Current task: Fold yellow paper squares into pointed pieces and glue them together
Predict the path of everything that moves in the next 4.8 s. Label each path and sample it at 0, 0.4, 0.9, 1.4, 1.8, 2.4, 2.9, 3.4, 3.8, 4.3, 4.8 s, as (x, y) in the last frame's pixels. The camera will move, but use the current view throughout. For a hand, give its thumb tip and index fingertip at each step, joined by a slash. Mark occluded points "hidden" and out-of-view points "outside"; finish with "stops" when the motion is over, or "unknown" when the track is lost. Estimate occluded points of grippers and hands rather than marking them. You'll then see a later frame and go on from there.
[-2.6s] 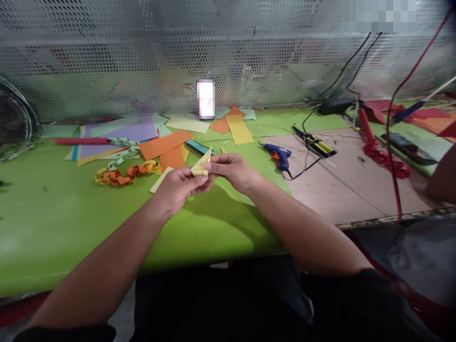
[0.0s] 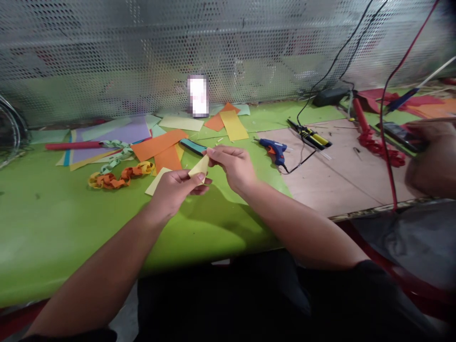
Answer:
folded pointed yellow paper piece: (200, 167) (200, 168) (183, 156) (187, 158) (178, 155) (181, 156) (179, 156) (182, 156) (192, 169) (188, 172) (187, 173)
left hand: (206, 175)/(206, 175) (207, 179)/(205, 177) (192, 166)/(191, 166) (194, 166)/(195, 165) (187, 162)/(184, 164) (190, 162)/(190, 164) (189, 162)/(188, 164) (190, 163)/(191, 164) (195, 179)/(193, 178) (189, 166)/(187, 168) (191, 171)/(192, 171)
right hand: (207, 150)/(208, 156) (202, 150)/(204, 158) (190, 168)/(196, 174) (188, 171)/(197, 175) (192, 164)/(196, 171) (190, 168)/(196, 174) (189, 169)/(197, 178) (192, 166)/(202, 179) (198, 161)/(196, 160) (195, 178)/(198, 174) (198, 178)/(189, 179)

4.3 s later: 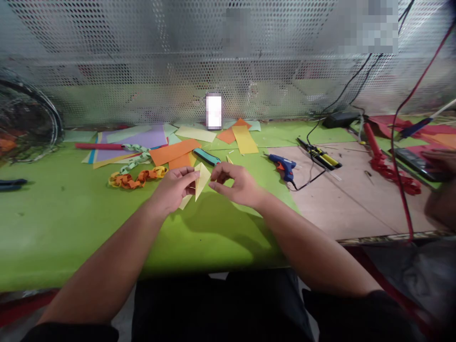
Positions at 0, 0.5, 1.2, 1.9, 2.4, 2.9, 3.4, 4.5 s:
folded pointed yellow paper piece: (202, 180) (201, 180) (205, 179) (204, 172) (203, 174) (205, 178) (208, 178) (214, 184)
left hand: (203, 173)/(200, 175) (205, 179)/(204, 179) (207, 176)/(206, 177) (208, 175)/(203, 176) (208, 178)/(204, 179) (206, 179)/(201, 177) (209, 183)/(202, 179) (214, 184)/(215, 180)
right hand: (209, 185)/(211, 182) (211, 186)/(203, 186) (208, 178)/(213, 169) (210, 176)/(206, 169) (210, 174)/(212, 175) (211, 176)/(211, 176) (213, 173)/(211, 176) (219, 173)/(213, 178)

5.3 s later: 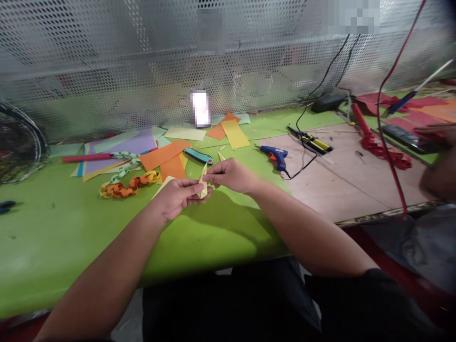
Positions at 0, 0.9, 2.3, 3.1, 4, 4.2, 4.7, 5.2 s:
folded pointed yellow paper piece: (204, 184) (203, 187) (202, 185) (202, 183) (202, 185) (201, 184) (199, 189) (188, 173)
left hand: (205, 187)/(205, 186) (208, 190)/(206, 189) (208, 187)/(206, 187) (205, 185)/(206, 184) (204, 186)/(202, 184) (205, 187)/(201, 184) (205, 192)/(203, 187) (195, 174)/(194, 173)
right hand: (201, 180)/(203, 184) (203, 177)/(205, 178) (201, 169)/(201, 172) (197, 179)/(202, 182) (201, 186)/(196, 183) (202, 184)/(198, 186) (197, 186)/(196, 183) (196, 181)/(200, 183)

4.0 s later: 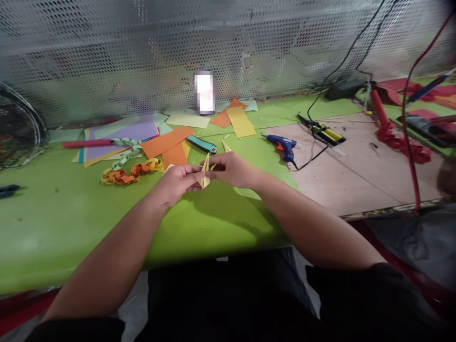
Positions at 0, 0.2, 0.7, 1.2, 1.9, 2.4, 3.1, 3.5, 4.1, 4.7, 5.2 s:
folded pointed yellow paper piece: (205, 174) (204, 173) (202, 178) (191, 161) (184, 157) (189, 153) (178, 151) (187, 155) (181, 151) (181, 152) (187, 158)
left hand: (207, 175)/(205, 173) (208, 176)/(204, 173) (209, 182)/(206, 177) (199, 162)/(197, 161) (185, 152)/(184, 159) (197, 160)/(197, 163) (190, 157)/(188, 163) (198, 161)/(197, 166) (191, 157)/(190, 163) (188, 156)/(192, 162) (196, 158)/(197, 159)
right hand: (204, 175)/(199, 172) (205, 174)/(201, 175) (201, 175)/(199, 172) (200, 169)/(203, 172) (201, 164)/(200, 164) (205, 165)/(197, 160) (203, 156)/(201, 165) (196, 169)/(204, 178) (198, 167)/(202, 175) (197, 168)/(204, 176) (198, 172)/(206, 180)

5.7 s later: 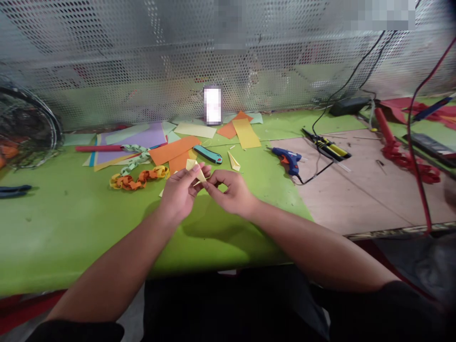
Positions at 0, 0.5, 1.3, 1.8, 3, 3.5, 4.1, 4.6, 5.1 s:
folded pointed yellow paper piece: (234, 162) (234, 162) (234, 162) (234, 162) (233, 161) (234, 157) (232, 148) (204, 177) (203, 178)
left hand: (201, 166)/(202, 165) (196, 164)/(197, 165) (203, 169)/(202, 168) (196, 162)/(196, 165) (194, 163)/(191, 163) (198, 166)/(194, 165) (196, 164)/(193, 163) (203, 169)/(200, 172) (202, 169)/(199, 173)
right hand: (206, 185)/(212, 192) (204, 186)/(208, 193) (203, 180)/(209, 192) (213, 169)/(216, 176) (233, 158)/(240, 161) (235, 162)/(239, 160) (233, 152)/(234, 152) (208, 177)/(197, 170) (207, 179)/(193, 171)

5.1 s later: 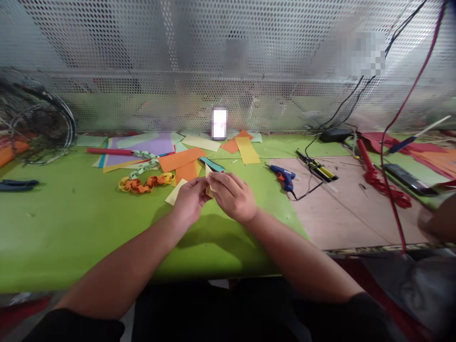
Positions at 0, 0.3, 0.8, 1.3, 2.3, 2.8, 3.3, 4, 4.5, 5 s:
folded pointed yellow paper piece: (208, 178) (208, 178) (206, 172) (208, 173) (219, 181) (219, 182) (219, 183) (219, 185) (214, 180) (215, 181)
folded pointed yellow paper piece: (210, 187) (209, 185) (207, 174) (209, 176) (220, 183) (220, 184) (220, 185) (220, 187) (215, 182) (218, 181)
left hand: (210, 179)/(206, 182) (209, 178)/(207, 179) (204, 174)/(205, 174) (213, 181)/(212, 172) (220, 188)/(220, 188) (222, 189)/(220, 189) (222, 190)/(220, 190) (222, 190)/(221, 191) (218, 185)/(216, 189) (218, 186)/(217, 189)
right hand: (213, 188)/(203, 180) (212, 188)/(203, 181) (208, 190)/(200, 178) (220, 179)/(209, 170) (218, 176)/(218, 178) (218, 177)/(219, 180) (217, 176)/(218, 182) (220, 179)/(220, 186) (220, 177)/(220, 171) (218, 181)/(221, 177)

